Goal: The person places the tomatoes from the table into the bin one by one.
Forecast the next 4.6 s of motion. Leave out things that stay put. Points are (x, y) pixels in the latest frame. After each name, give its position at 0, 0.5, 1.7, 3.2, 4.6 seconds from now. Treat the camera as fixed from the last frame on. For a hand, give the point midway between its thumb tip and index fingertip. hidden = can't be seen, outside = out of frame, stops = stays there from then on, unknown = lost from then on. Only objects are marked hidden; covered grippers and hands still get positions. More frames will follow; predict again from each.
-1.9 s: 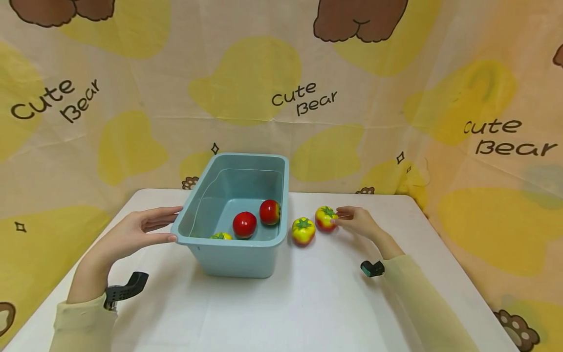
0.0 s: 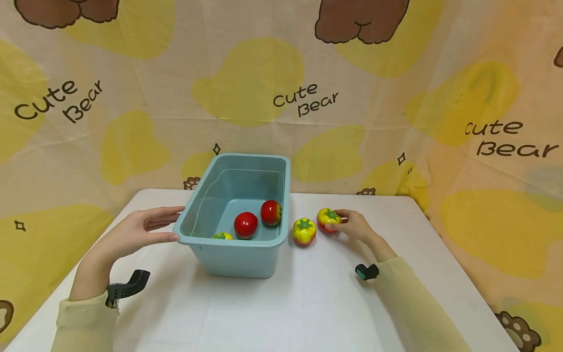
yellow and red tomato: (329, 221) (333, 221) (338, 216) (326, 206) (304, 192)
right hand: (327, 219) (332, 219) (336, 214) (325, 206) (303, 192)

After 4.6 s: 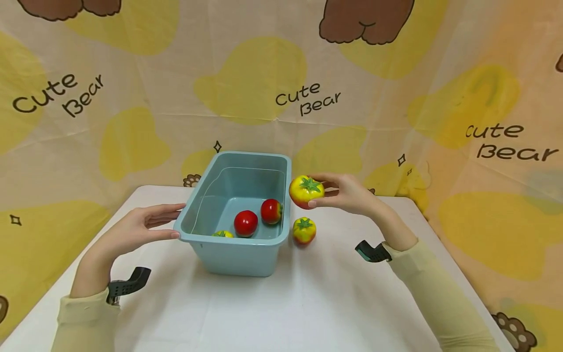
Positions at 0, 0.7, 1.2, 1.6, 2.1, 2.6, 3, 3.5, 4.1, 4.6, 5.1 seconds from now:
yellow and red tomato: (306, 192) (287, 181) (277, 179) (271, 178) (263, 176) (265, 231) stops
right hand: (306, 192) (286, 180) (275, 179) (269, 176) (262, 173) (271, 174) (285, 180) (303, 193) (312, 209) (311, 221) (304, 225)

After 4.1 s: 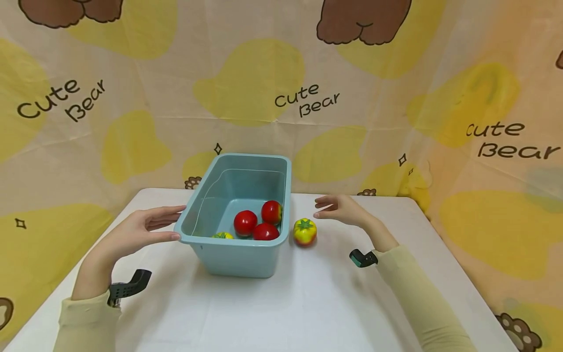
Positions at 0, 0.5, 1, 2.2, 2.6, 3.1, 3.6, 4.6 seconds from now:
yellow and red tomato: (305, 232) (305, 232) (305, 232) (301, 233) (305, 232) (310, 226) (315, 219) (315, 201)
right hand: (311, 210) (311, 222) (304, 226) (298, 230) (302, 229) (307, 224) (312, 216) (311, 199)

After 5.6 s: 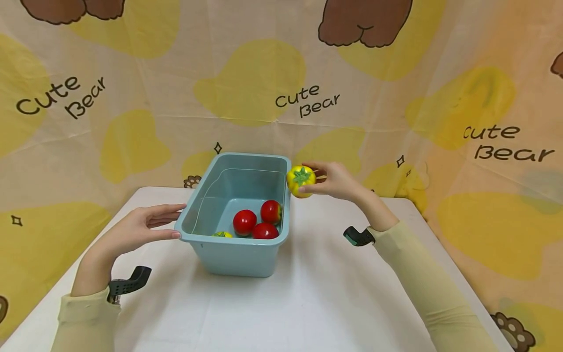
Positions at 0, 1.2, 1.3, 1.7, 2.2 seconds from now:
yellow and red tomato: (301, 181) (271, 174) (270, 174) (265, 172) (247, 209)
right hand: (298, 179) (268, 171) (266, 171) (260, 169) (262, 164)

